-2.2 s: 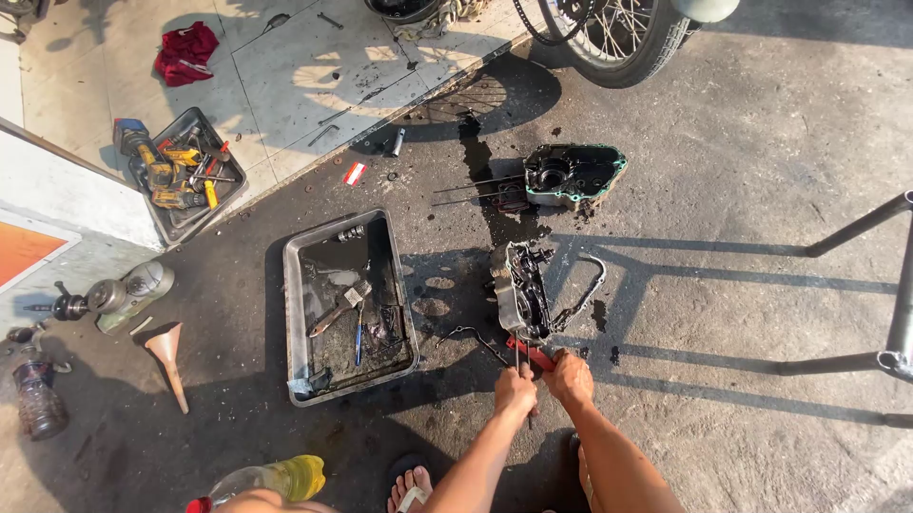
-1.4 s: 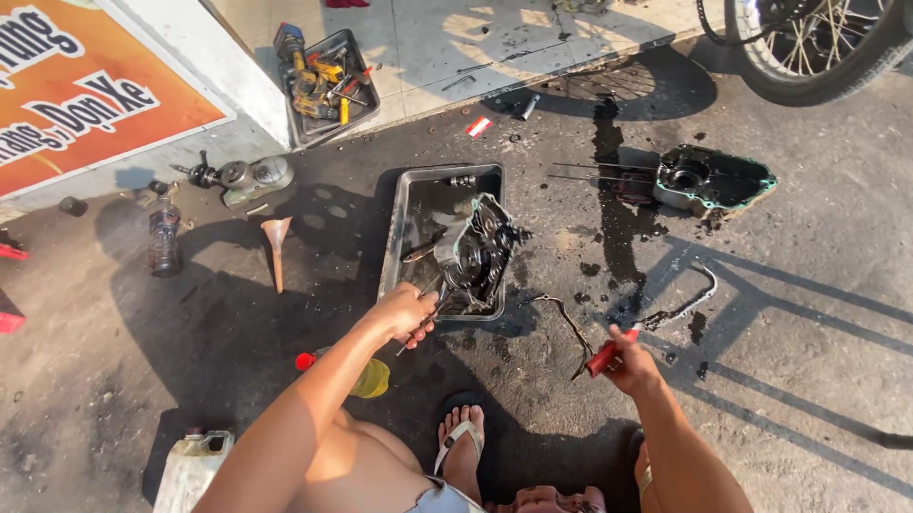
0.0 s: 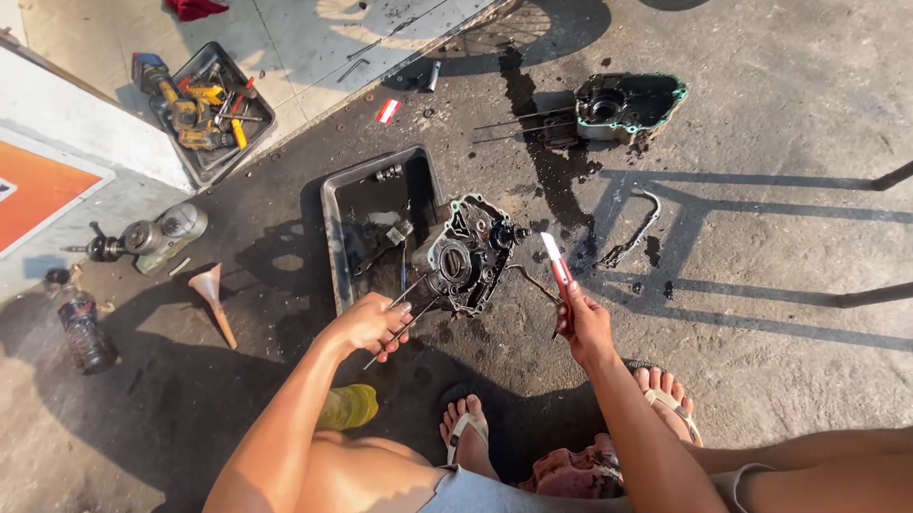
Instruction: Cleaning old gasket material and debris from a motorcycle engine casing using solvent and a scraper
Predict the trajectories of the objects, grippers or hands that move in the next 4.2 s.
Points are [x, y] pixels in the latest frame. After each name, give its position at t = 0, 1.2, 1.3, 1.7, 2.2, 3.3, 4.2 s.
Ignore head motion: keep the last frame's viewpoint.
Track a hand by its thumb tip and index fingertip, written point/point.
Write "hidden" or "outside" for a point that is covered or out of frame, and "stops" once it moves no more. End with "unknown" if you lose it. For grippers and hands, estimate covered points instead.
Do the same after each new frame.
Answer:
oily metal engine crankcase half with long studs: [468, 255] [486, 255] [487, 258] [488, 263] [514, 272] [517, 247] [508, 241]
red utility knife: [559, 271] [576, 278] [575, 285] [580, 323] [589, 315] [533, 310] [529, 300]
left hand: [408, 306]/[404, 324] [412, 322]/[412, 342] [415, 321]/[414, 341] [430, 313]/[423, 335] [453, 295]/[441, 303] [454, 288]/[452, 272] [445, 285]/[444, 271]
right hand: [576, 281]/[565, 297] [576, 290]/[577, 266] [577, 300]/[579, 278] [576, 328]/[582, 323] [591, 318]/[593, 319] [533, 316]/[533, 303] [529, 303]/[527, 300]

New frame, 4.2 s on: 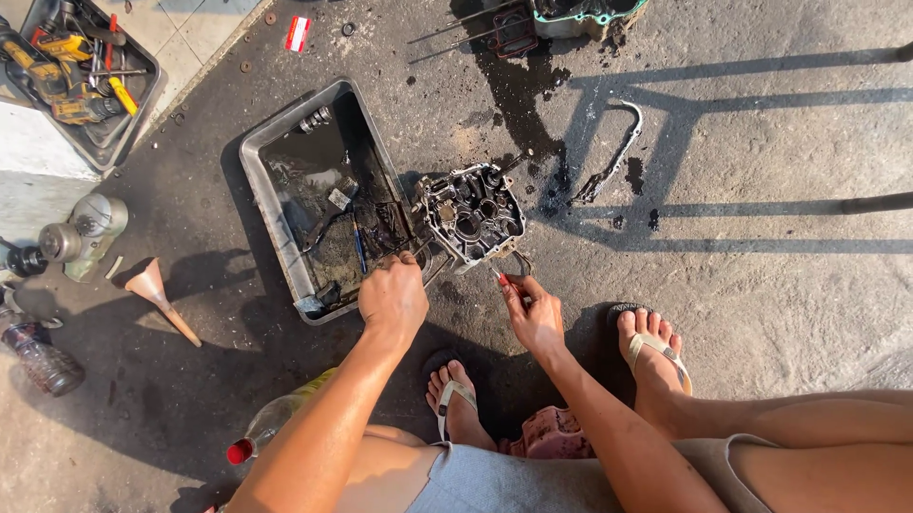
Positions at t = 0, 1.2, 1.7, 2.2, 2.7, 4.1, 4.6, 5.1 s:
oily metal engine crankcase half with long studs: [472, 214] [472, 238] [473, 247] [468, 227] [442, 166] [437, 171] [429, 165] [436, 171]
red utility knife: [505, 282] [512, 293] [508, 297] [526, 264] [489, 246] [456, 249] [458, 258] [435, 265]
left hand: [404, 281]/[401, 262] [408, 296]/[401, 281] [407, 302]/[401, 284] [406, 283]/[403, 263] [388, 236]/[383, 221] [390, 238]/[387, 229] [383, 230]/[380, 225] [396, 241]/[390, 236]
right hand: [505, 288]/[504, 281] [512, 300]/[510, 291] [510, 304]/[505, 296] [512, 272]/[524, 254] [488, 227]/[483, 239] [457, 233]/[457, 243] [458, 240]/[450, 251] [431, 243]/[425, 260]

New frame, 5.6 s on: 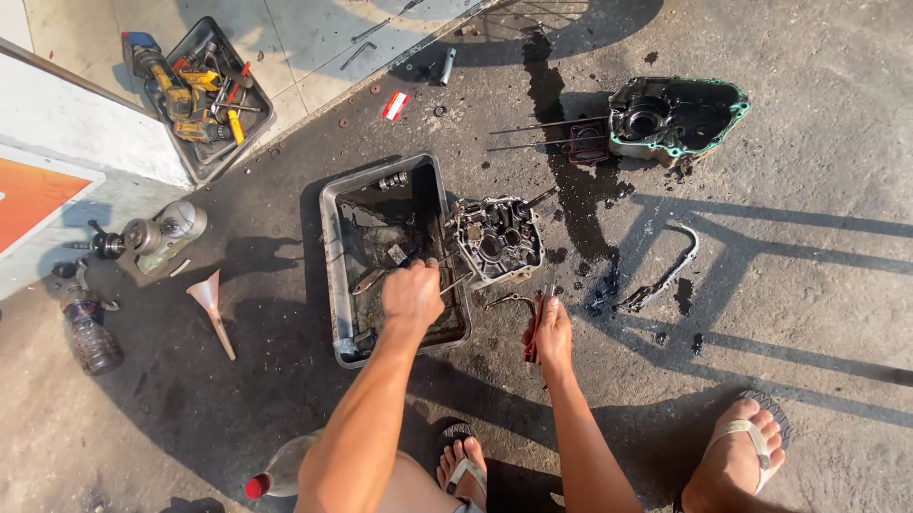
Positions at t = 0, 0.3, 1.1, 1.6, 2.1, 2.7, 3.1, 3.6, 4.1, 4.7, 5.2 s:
oily metal engine crankcase half with long studs: [498, 239] [505, 259] [486, 244] [588, 255] [566, 229] [584, 237] stops
red utility knife: [536, 325] [561, 311] [564, 296] [642, 219] [653, 262] [644, 273] [659, 258] [649, 257] [651, 249] [658, 231] [650, 240]
left hand: [428, 288]/[428, 265] [401, 294]/[415, 266] [398, 277]/[407, 261] [488, 284]/[491, 263] [486, 280]/[493, 225] [568, 285]/[583, 221] [549, 269]/[577, 226] stops
right hand: [555, 299]/[536, 304] [560, 306]/[564, 299] [555, 301]/[563, 291] [638, 230]/[643, 213] [646, 274]/[647, 258] [643, 278]/[639, 270] [659, 258]/[657, 260] [651, 260]/[652, 263] [654, 251]/[655, 259] [655, 236]/[657, 241] [653, 240]/[654, 248]

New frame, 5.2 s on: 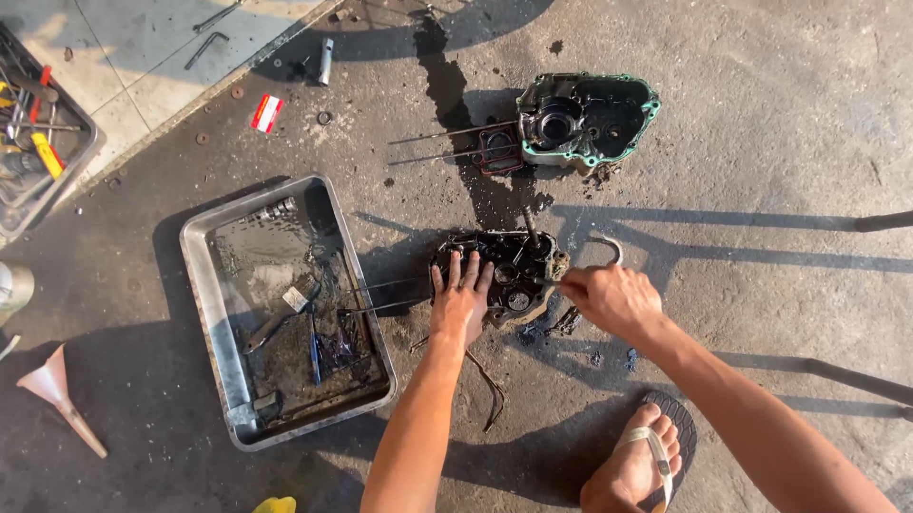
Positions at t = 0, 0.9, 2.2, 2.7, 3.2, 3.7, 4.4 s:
red utility knife: [565, 286] [571, 272] [625, 262] [579, 277] [576, 275] [569, 270] [569, 264]
right hand: [567, 289]/[570, 293] [569, 277]/[572, 279] [580, 276]/[586, 280] [584, 286]/[584, 283] [575, 277]/[576, 281] [570, 272]/[569, 275] [572, 268]/[574, 271]

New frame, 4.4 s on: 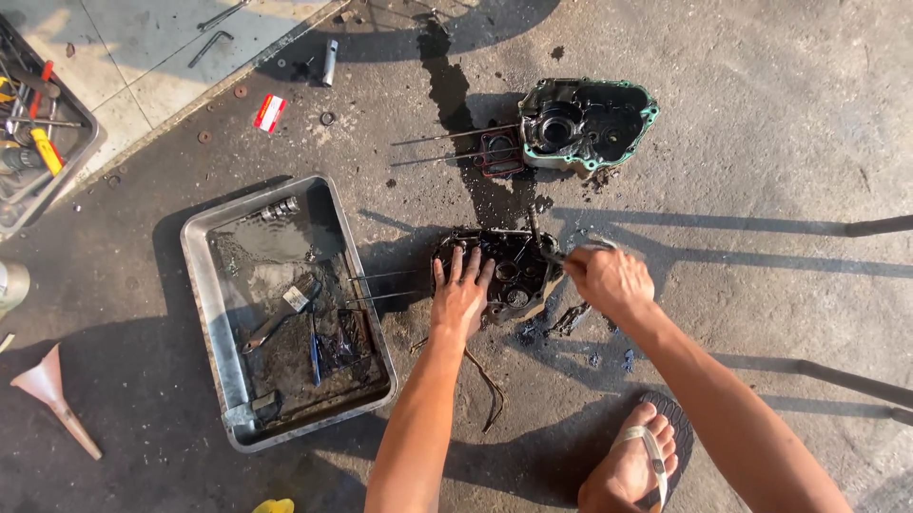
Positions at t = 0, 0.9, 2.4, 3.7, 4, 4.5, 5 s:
oily metal engine crankcase half with long studs: [499, 272] [499, 272] [499, 285] [507, 296] stops
red utility knife: [571, 261] [575, 273] [601, 290] [590, 326] [591, 324] [587, 334] [584, 331]
left hand: [460, 301]/[488, 261] [455, 303]/[490, 260] [462, 308]/[498, 278] [540, 352]/[526, 282] [543, 353]/[527, 284] stops
right hand: [574, 265]/[575, 268] [572, 275]/[569, 274] [606, 301]/[605, 292] [597, 333]/[596, 333] [593, 331]/[595, 328] [593, 342]/[592, 340] [588, 330]/[585, 334]

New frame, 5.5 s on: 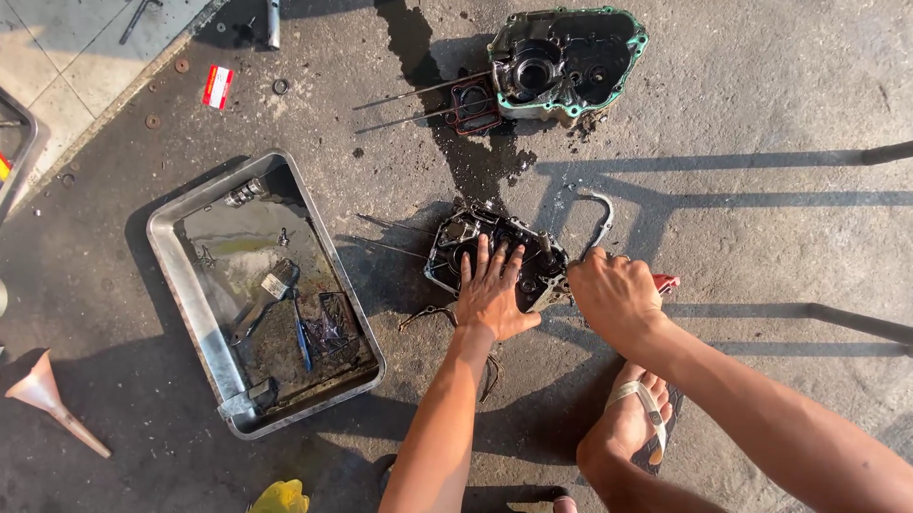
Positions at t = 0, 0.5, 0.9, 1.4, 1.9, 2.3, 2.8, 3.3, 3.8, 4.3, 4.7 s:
oily metal engine crankcase half with long studs: [495, 258] [495, 262] [495, 260] [493, 261] [494, 260] [492, 261] [492, 263] [491, 262] [533, 257] [528, 249] [530, 250]
red utility knife: [649, 284] [595, 281] [587, 287] [588, 284] [584, 278] [615, 270] [590, 271] [592, 267] [638, 307] [615, 305] [613, 299]
left hand: [530, 318]/[517, 250] [535, 318]/[517, 251] [536, 317]/[516, 250] [535, 316]/[514, 249] [533, 316]/[514, 251] [531, 318]/[514, 252] [532, 319]/[512, 254] [527, 320]/[514, 259] [538, 330]/[561, 272] [580, 324]/[545, 246] [587, 328]/[544, 249]
right hand: [601, 277]/[596, 286] [598, 285]/[603, 284] [596, 295]/[597, 292] [595, 292]/[597, 289] [587, 283]/[588, 280] [619, 284]/[620, 276] [587, 272]/[590, 272] [597, 273]/[600, 269] [642, 319]/[644, 305] [615, 315]/[614, 309] [614, 308]/[612, 304]

